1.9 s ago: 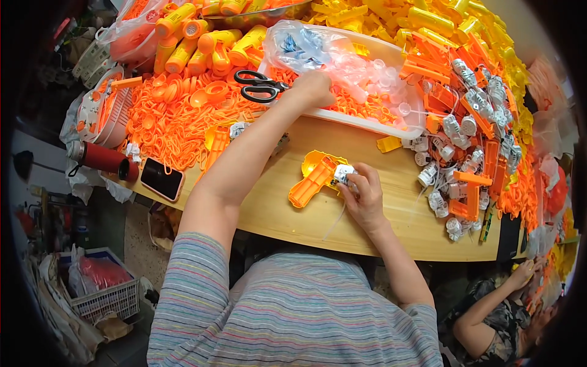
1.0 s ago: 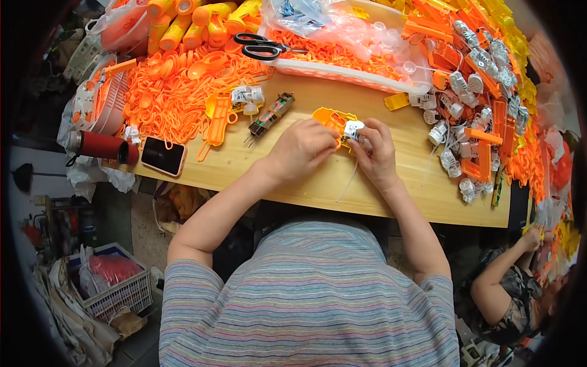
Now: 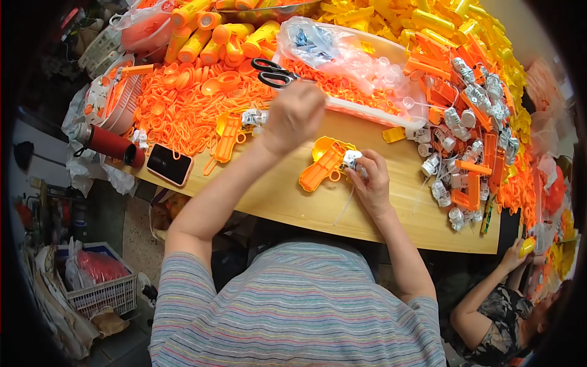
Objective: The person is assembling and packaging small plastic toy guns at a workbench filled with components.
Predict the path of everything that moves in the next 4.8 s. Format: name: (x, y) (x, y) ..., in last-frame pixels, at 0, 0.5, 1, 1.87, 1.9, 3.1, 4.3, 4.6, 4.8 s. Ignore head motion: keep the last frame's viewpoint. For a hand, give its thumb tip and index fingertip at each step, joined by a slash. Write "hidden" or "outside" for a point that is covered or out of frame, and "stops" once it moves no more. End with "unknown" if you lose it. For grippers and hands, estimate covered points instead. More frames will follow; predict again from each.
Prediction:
yellow and orange toy gun assembly: (331, 160) (329, 158) (326, 160) (340, 165) (340, 165) (343, 163) (332, 155) stops
small electric screwdriver: (281, 137) (281, 137) (286, 131) (286, 111) (288, 109) (347, 93) (322, 85) stops
black-handled scissors: (280, 75) (280, 75) (280, 75) (280, 75) (280, 75) (280, 75) (287, 86) (265, 105) (267, 184)
left hand: (321, 103)/(321, 99) (288, 73)/(288, 70) (274, 138)/(265, 135) (320, 121)/(291, 106) (324, 119)/(296, 104) (366, 112)/(339, 90) (283, 83)/(276, 76) (259, 122)/(253, 102) (259, 213)/(271, 177)
right hand: (349, 170)/(359, 159) (351, 169)/(358, 158) (357, 170)/(359, 158) (344, 184)/(352, 176) (345, 184)/(353, 176) (347, 185)/(353, 179) (332, 169)/(343, 168) (340, 193)/(352, 188) (336, 206)/(343, 206)

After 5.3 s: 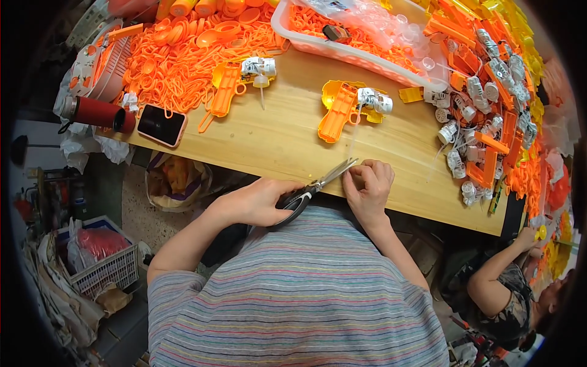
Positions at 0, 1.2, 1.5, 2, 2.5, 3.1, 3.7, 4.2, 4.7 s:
black-handled scissors: (307, 192) (309, 186) (306, 192) (307, 196) (310, 197) (310, 198) (296, 195) (254, 45) (298, 27)
short clear tube piece: hidden hidden hidden hidden hidden (350, 187) (347, 204) (426, 96) hidden
left hand: (295, 217)/(311, 185) (293, 212)/(305, 182) (294, 214)/(298, 192) (298, 213)/(300, 203) (296, 217)/(302, 202) (304, 211)/(299, 202) (283, 212)/(294, 199) (252, 57)/(249, 49) (289, 33)/(285, 30)
right hand: (348, 172)/(354, 173) (352, 178)/(357, 178) (351, 180)/(357, 182) (351, 182)/(358, 184) (352, 182)/(359, 183) (353, 182)/(358, 183) (355, 199)/(360, 201) (424, 102)/(431, 96) (426, 63)/(427, 63)

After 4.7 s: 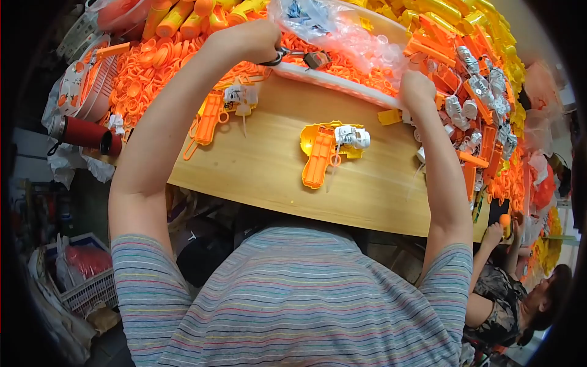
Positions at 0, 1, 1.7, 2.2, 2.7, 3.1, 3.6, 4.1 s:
clear round plastic cap: hidden hidden (353, 154) (349, 159) (351, 161) (353, 162) (346, 171) hidden
left hand: (272, 60)/(267, 55) (321, 187)/(326, 184) (339, 156)/(339, 153) (342, 162)/(335, 160) (341, 166)/(340, 162) (342, 166)/(343, 163) (344, 172)/(351, 154) (333, 193)/(342, 181)
right hand: (406, 83)/(407, 83) (401, 77)/(404, 78) (366, 159)/(360, 153) (354, 167)/(353, 161) (358, 169)/(357, 163) (358, 171)/(357, 164) (351, 179)/(354, 171) (337, 188)/(339, 187)

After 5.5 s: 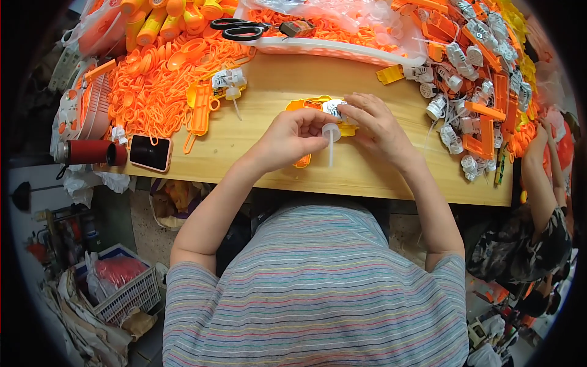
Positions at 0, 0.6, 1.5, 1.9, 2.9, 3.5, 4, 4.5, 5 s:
yellow and orange toy gun assembly: (316, 109) (319, 105) (317, 109) (313, 111) (276, 84) (263, 73) stops
orange ring trigger: hidden hidden hidden hidden (285, 96) (267, 86) stops
clear round plastic cap: (330, 132) (348, 125) (348, 130) (346, 127) (307, 92) (298, 87) (289, 82) stops
yellow toy gun half shell: hidden hidden hidden hidden hidden hidden outside outside (356, 21)
left hand: (328, 137)/(334, 121) (337, 128)/(346, 115) (341, 135)/(342, 130) (335, 136)/(342, 130) (282, 117)/(271, 90) (277, 118)/(267, 88) (281, 127)/(266, 96) (282, 124)/(264, 93) (272, 117)/(256, 91)
right hand: (357, 132)/(341, 107) (353, 129)/(339, 102) (356, 130)/(337, 106) (355, 128)/(336, 105) (319, 95)/(305, 71) (308, 90)/(287, 67) outside outside (382, 50)/(385, 49)

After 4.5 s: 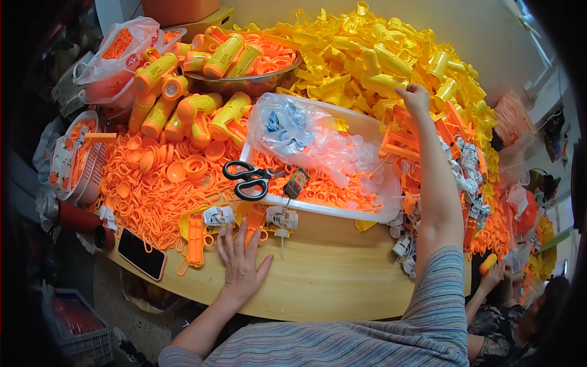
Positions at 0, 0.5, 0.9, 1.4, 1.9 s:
yellow toy gun half shell: (385, 84) (352, 195) (331, 263) (325, 255) (324, 262)
yellow toy gun half shell: hidden (375, 115) (363, 134) stops
left hand: (269, 259)/(257, 232) (262, 254)/(252, 231) (290, 277)/(293, 260) (317, 282)/(324, 261) (315, 285)/(319, 266)
right hand: (396, 89)/(404, 90) (367, 221)/(371, 224) (335, 295)/(336, 295) (444, 209)/(449, 203) (450, 136)/(455, 130)

